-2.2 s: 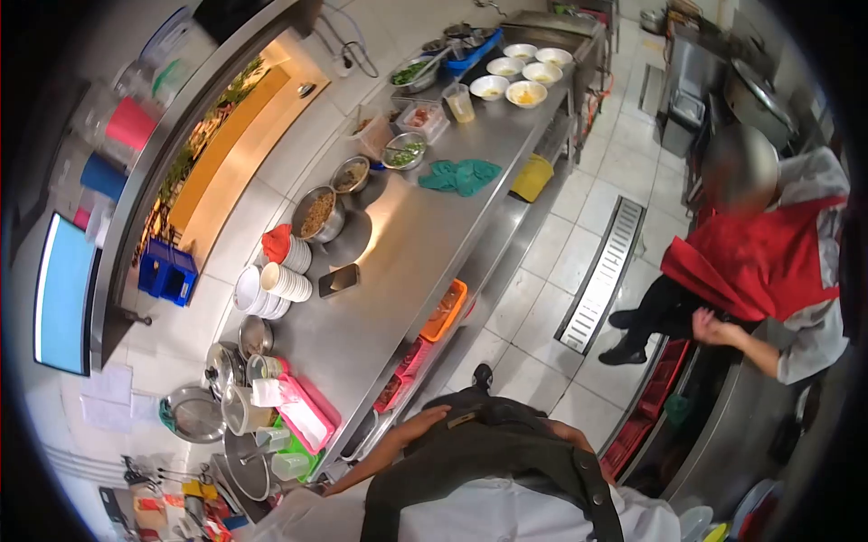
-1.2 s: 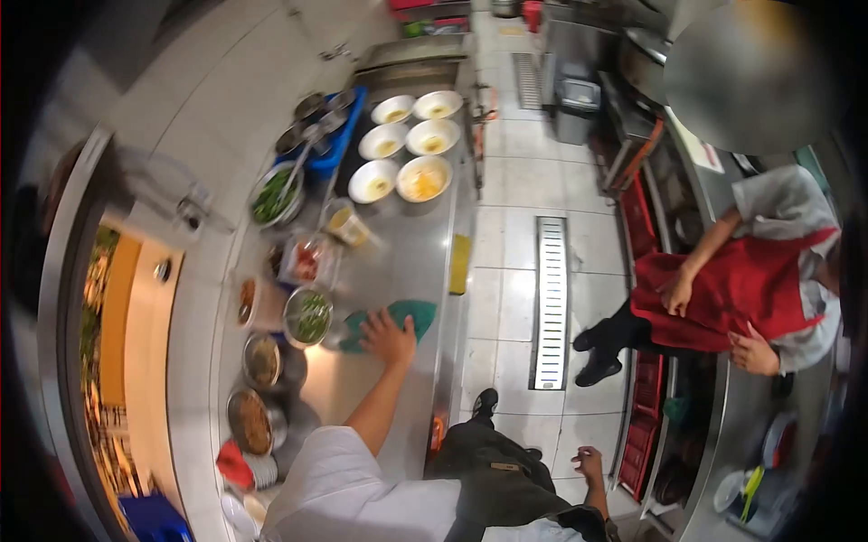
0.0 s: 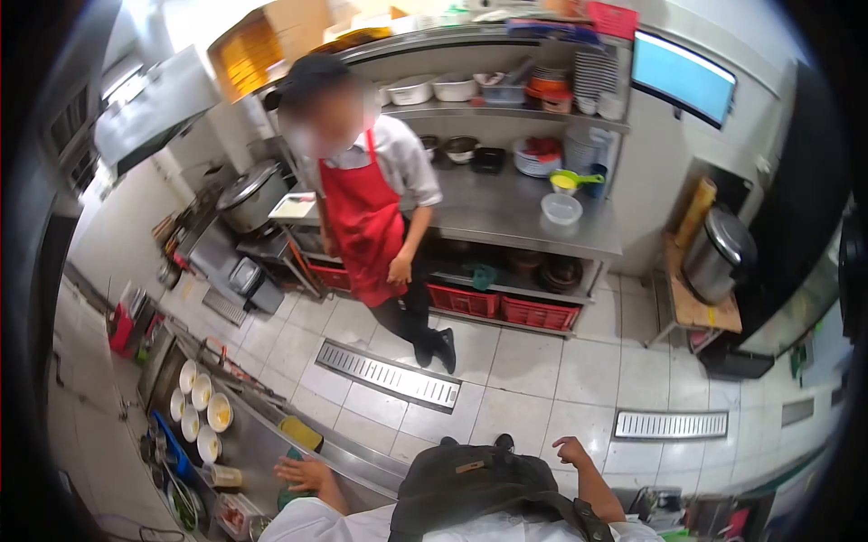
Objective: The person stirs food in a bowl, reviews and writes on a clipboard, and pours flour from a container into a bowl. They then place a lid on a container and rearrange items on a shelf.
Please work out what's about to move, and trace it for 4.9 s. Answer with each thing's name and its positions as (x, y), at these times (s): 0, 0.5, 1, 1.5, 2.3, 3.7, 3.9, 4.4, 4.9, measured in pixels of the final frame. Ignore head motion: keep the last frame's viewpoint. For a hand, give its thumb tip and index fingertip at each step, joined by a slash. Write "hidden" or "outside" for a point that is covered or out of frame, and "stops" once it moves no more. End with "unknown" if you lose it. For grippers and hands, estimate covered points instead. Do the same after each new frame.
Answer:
steel bowl of shredded food: (460, 149) (460, 149) (460, 149) (460, 149) (460, 149) (449, 144) (441, 145) stops
left hand: (305, 457)/(281, 460) (545, 417)/(542, 416) (525, 431)/(528, 433) (515, 433)/(515, 433) (399, 380)/(396, 381) (440, 304)/(437, 307) (441, 322)/(438, 316) (445, 324)/(442, 330) (447, 325)/(445, 330)
right hand: (559, 455)/(552, 448) (534, 415)/(518, 413) (507, 427)/(497, 433) (499, 427)/(489, 430) (502, 248)/(500, 253) (466, 177)/(464, 173) (478, 180)/(475, 180) (471, 163)/(471, 166) (473, 175)/(473, 177)

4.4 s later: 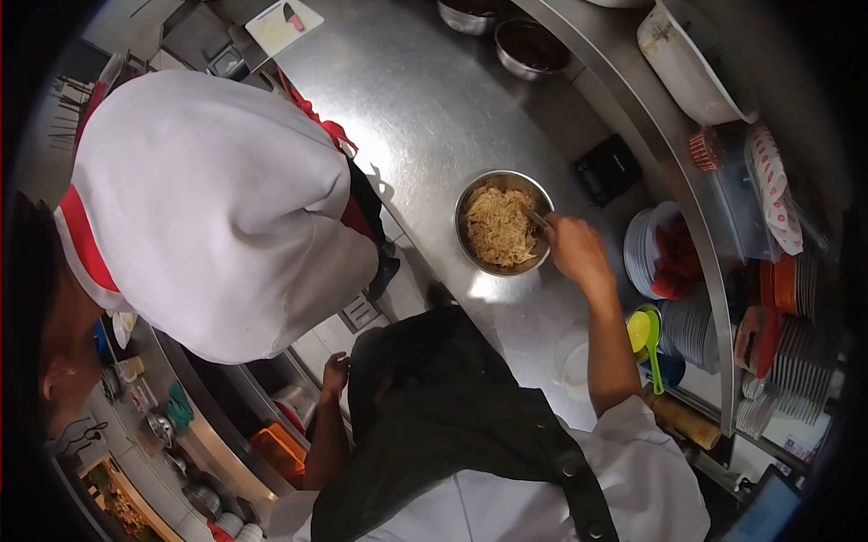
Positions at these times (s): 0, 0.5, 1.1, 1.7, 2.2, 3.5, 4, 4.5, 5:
metal tongs: (537, 220) (518, 257) (544, 202) (539, 200) (556, 175) (578, 154) (578, 150) stops
right hand: (554, 233)/(553, 228) (531, 263)/(529, 260) (557, 214)/(556, 200) (552, 211)/(544, 201) (569, 181)/(567, 172) (588, 162)/(584, 151) (566, 126)/(565, 124) (551, 125)/(554, 128) (583, 141)/(583, 138)

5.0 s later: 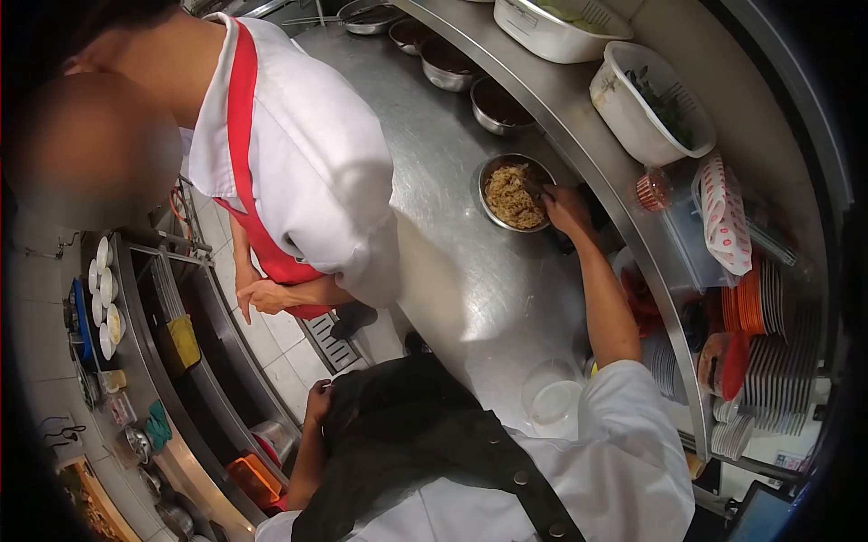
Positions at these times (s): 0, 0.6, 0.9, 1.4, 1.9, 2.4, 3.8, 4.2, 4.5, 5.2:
steel bowl of shredded food: (517, 192) (517, 192) (517, 192) (517, 191) (517, 182) (546, 154) hidden hidden hidden hidden
metal tongs: (541, 194) (546, 222) (545, 224) (535, 216) (517, 203) hidden hidden hidden hidden hidden
left hand: (331, 385)/(330, 380) (331, 388)/(331, 383) (332, 391)/(332, 385) (331, 389)/(329, 384) (330, 398)/(328, 392) (338, 409)/(335, 405) (335, 515)/(334, 513) outside outside outside
right hand: (545, 192)/(546, 189) (551, 238)/(557, 223) (551, 242)/(561, 224) (545, 231)/(547, 212) (526, 210)/(526, 208) (554, 169)/(558, 163) (281, 409)/(281, 413) (172, 448)/(163, 442) stops

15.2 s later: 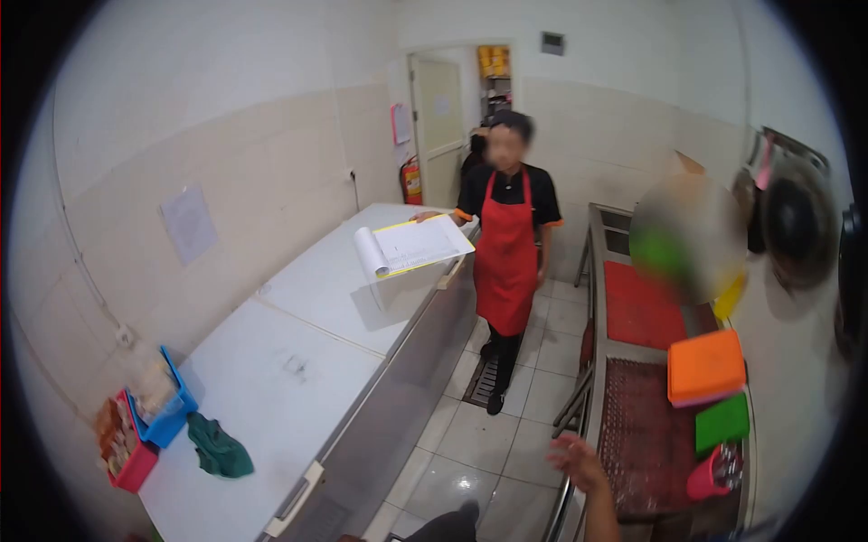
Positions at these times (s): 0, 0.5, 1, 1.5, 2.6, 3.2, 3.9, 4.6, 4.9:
yellow clipboard with papers: (415, 247) (415, 247) (415, 247) (415, 247) (494, 338) (503, 347) (511, 384) (528, 405) (597, 400)
pink pen: hidden (395, 243) (395, 243) (395, 243) (395, 243) (395, 243) (522, 318) (519, 345) (554, 288)
left hand: (363, 537)/(367, 538) (478, 436)/(477, 441) (523, 425)/(524, 431) (549, 409)/(545, 408) (521, 368)/(504, 379) (500, 409)/(481, 413) (494, 450)/(475, 441) (533, 475)/(507, 467) (681, 425)/(656, 439)
right hand: (571, 445)/(562, 439) (524, 409)/(519, 412) (515, 377)/(513, 384) (553, 367)/(553, 375) (534, 356)/(527, 359) (545, 306)/(543, 306) (533, 318)/(527, 319) (529, 349)/(528, 344) (566, 303)/(567, 291)

